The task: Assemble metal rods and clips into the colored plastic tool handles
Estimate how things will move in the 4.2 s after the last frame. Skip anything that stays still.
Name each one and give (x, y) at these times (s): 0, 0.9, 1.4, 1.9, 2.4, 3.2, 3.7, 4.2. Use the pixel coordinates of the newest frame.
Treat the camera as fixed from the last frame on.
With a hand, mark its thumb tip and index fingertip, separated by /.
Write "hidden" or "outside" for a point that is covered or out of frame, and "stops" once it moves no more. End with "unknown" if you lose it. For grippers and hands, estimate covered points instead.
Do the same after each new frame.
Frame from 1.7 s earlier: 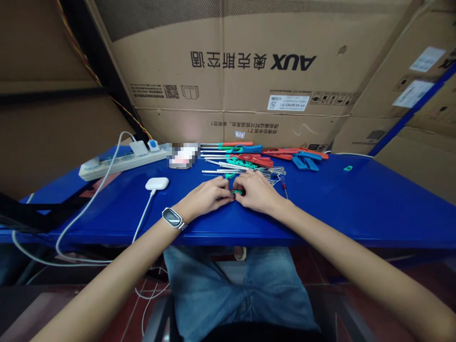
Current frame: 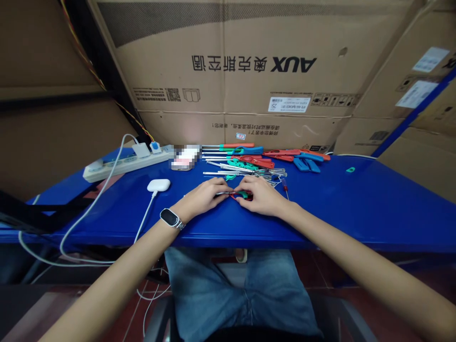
red plastic handle with metal rod, green clip and wire: (242, 196) (245, 195) (246, 196) (247, 195) (251, 194) (253, 194) (255, 194) (259, 193)
left hand: (228, 195)/(235, 193) (228, 194)/(234, 196) (228, 194)/(232, 197) (225, 195)/(234, 194) (228, 196)/(235, 196) (243, 195)/(244, 195) (246, 200)/(245, 191) (239, 170)/(241, 171)
right hand: (237, 199)/(233, 194) (242, 199)/(236, 195) (242, 199)/(237, 196) (242, 198)/(238, 184) (246, 197)/(246, 193) (247, 196)/(247, 195) (248, 194)/(246, 189) (257, 164)/(255, 161)

